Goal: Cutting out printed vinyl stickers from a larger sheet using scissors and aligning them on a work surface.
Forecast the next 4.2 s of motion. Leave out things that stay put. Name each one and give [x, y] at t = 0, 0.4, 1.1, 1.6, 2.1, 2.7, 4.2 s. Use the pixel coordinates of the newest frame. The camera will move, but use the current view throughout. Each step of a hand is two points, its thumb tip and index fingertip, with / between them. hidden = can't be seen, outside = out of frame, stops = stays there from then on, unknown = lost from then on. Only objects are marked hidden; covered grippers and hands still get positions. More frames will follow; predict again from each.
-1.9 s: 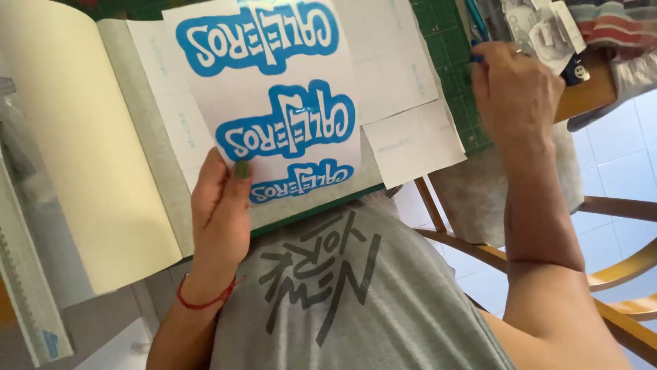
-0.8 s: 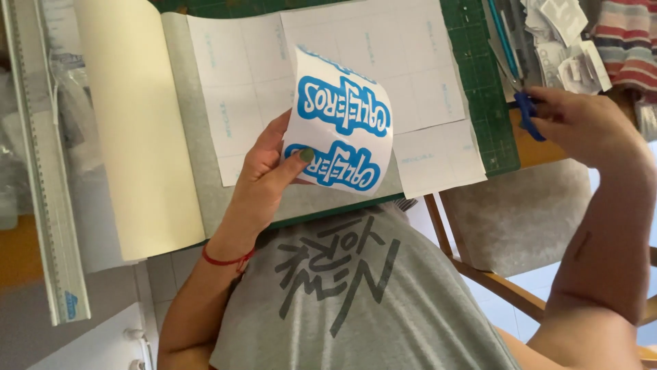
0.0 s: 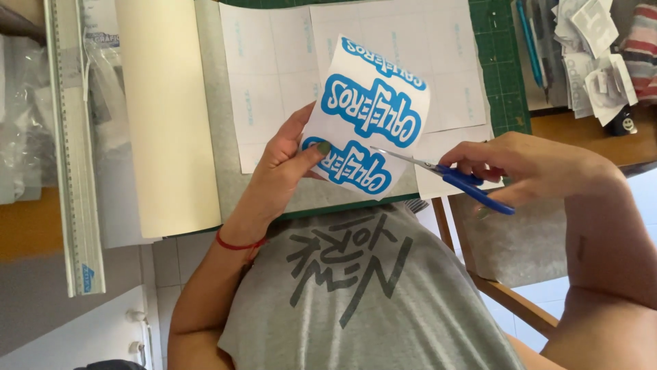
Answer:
blue-handled scissors: [450, 175] [451, 173] [441, 170] [459, 139] [453, 124] [425, 102] [433, 63]
blue-printed vinyl sticker sheet: [368, 115] [365, 115] [381, 123] [423, 103] [412, 94] [401, 64] [401, 64]
narrow cut vinyl sticker: hidden hidden hidden hidden hidden [388, 119] [361, 124]
left hand: [323, 142]/[326, 104] [323, 144]/[324, 104] [342, 154]/[345, 106] [379, 110]/[380, 74] [366, 107]/[370, 89] [354, 106]/[360, 85] [331, 153]/[333, 109]
right hand: [474, 210]/[441, 172] [473, 195]/[449, 173] [460, 195]/[440, 171] [471, 168]/[454, 141] [464, 149]/[447, 127] [438, 127]/[426, 107] [439, 106]/[430, 50]

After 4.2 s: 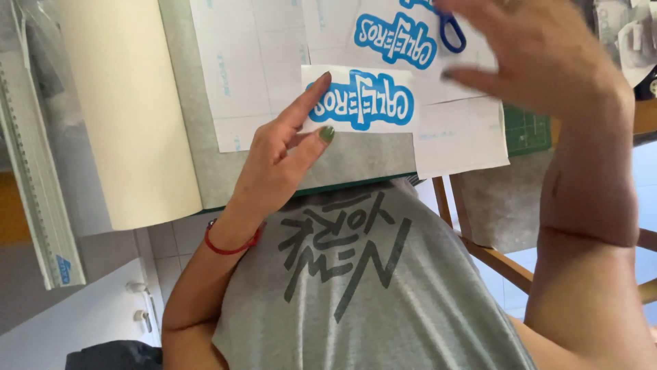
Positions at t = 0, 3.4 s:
blue-printed vinyl sticker sheet: [398, 33] [457, 10]
narrow cut vinyl sticker: [359, 100] [297, 44]
right hand: [451, 73]/[442, 2] outside/[530, 35]

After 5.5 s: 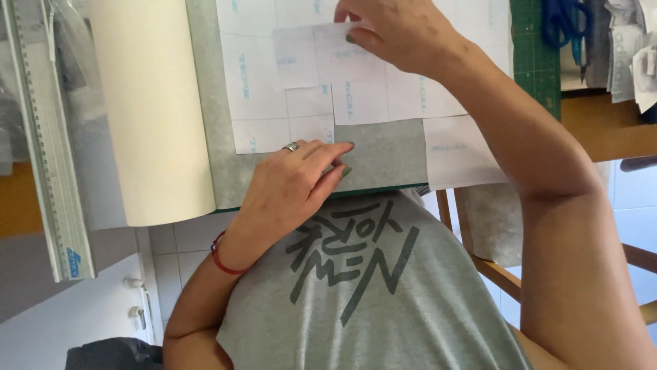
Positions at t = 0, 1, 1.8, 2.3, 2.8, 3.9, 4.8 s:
narrow cut vinyl sticker: [323, 54] [391, 161] [387, 158] [388, 158] [385, 158] [387, 157] [380, 159]
left hand: [342, 168]/[348, 148] [340, 153]/[336, 157] [337, 152]/[331, 158] [339, 152]/[331, 157] [338, 150]/[331, 158] [347, 158]/[330, 157] [351, 184]/[350, 148]
right hand: [356, 35]/[353, 30] [418, 139]/[405, 137] [413, 136]/[402, 132] [413, 135]/[403, 132] [414, 136]/[405, 133] [410, 137]/[404, 132] [414, 174]/[412, 139]

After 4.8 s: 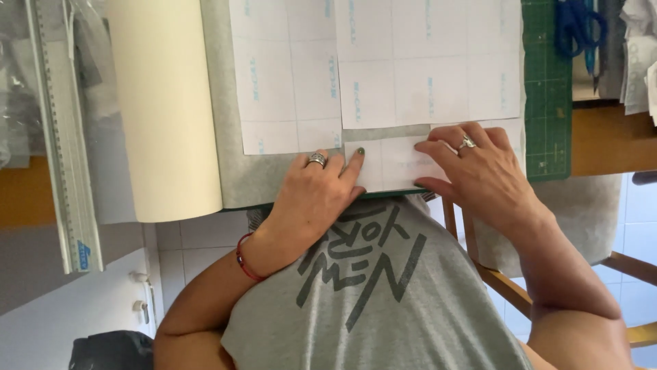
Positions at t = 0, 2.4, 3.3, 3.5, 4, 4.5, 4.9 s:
blue-handled scissors: [579, 31] [579, 31] [559, 10] [554, 12] [522, 102] [437, 149] [435, 143]
blue-printed vinyl sticker sheet: hidden outside [410, 161] [399, 102] [364, 25] [387, 31] [393, 30]
left hand: [358, 188]/[359, 153] outside/[279, 174] [371, 158]/[392, 154] [361, 122]/[373, 96] [335, 80]/[325, 37] [348, 89]/[341, 43] [353, 90]/[349, 47]
right hand: [422, 181]/[420, 145] [506, 9]/outside [567, 31]/[578, 16] [563, 30]/[578, 25] [507, 128]/[513, 98] [435, 184]/[427, 152] [432, 179]/[425, 150]

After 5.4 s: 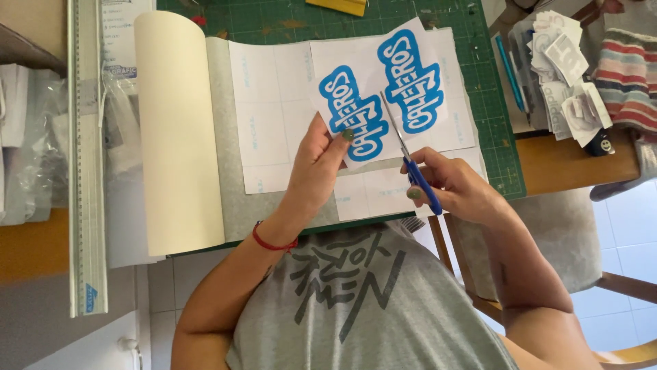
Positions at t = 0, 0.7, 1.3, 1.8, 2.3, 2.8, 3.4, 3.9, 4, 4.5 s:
blue-handled scissors: [412, 164] [423, 152] [425, 130] [446, 69] hidden hidden [435, 89] stops
blue-printed vinyl sticker sheet: [382, 98] [399, 104] [430, 126] stops
wide cut vinyl sticker: hidden hidden [383, 113] [306, 144] [297, 211] [292, 213] [316, 189] [321, 150] [329, 132] [298, 193]
left hand: [347, 135]/[346, 104] [366, 135]/[370, 102] [375, 131]/[381, 100] [294, 159]/[294, 138] [283, 214]/[298, 200] [291, 221]/[296, 208] [287, 230]/[290, 227] [271, 224]/[275, 222] [265, 214]/[265, 217] [260, 203]/[265, 206]
right hand: [410, 190]/[403, 172] [412, 174]/[409, 157] [419, 158]/[416, 145] [449, 103]/[472, 46] [397, 108]/[394, 101] [333, 199]/[333, 195] [358, 183]/[357, 181] [369, 157]/[368, 155] [376, 142]/[378, 142] [345, 179]/[339, 177]

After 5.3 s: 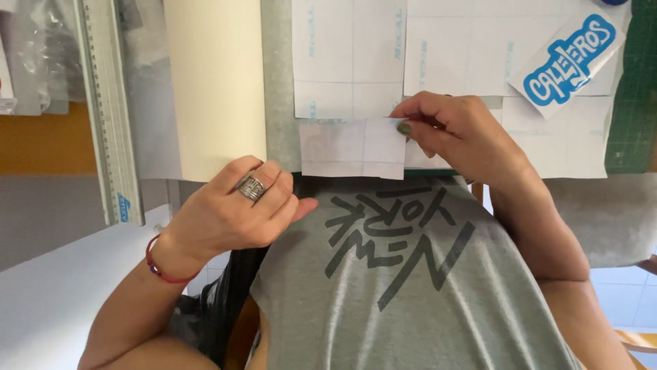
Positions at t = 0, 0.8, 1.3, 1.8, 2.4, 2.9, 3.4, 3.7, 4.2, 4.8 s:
left hand: [321, 200]/[271, 204] [311, 187]/[269, 182] [311, 183]/[267, 180] [309, 181]/[272, 173] [312, 181]/[274, 179] [304, 169]/[278, 159] [288, 157]/[272, 159] [286, 157]/[273, 159] [308, 182]/[278, 162] [304, 177]/[278, 156]
right hand: [407, 126]/[396, 126] [396, 126]/[386, 125] [392, 128]/[385, 127] [397, 126]/[387, 124] [398, 129]/[387, 130] [399, 127]/[388, 128] [396, 128]/[386, 127] stops

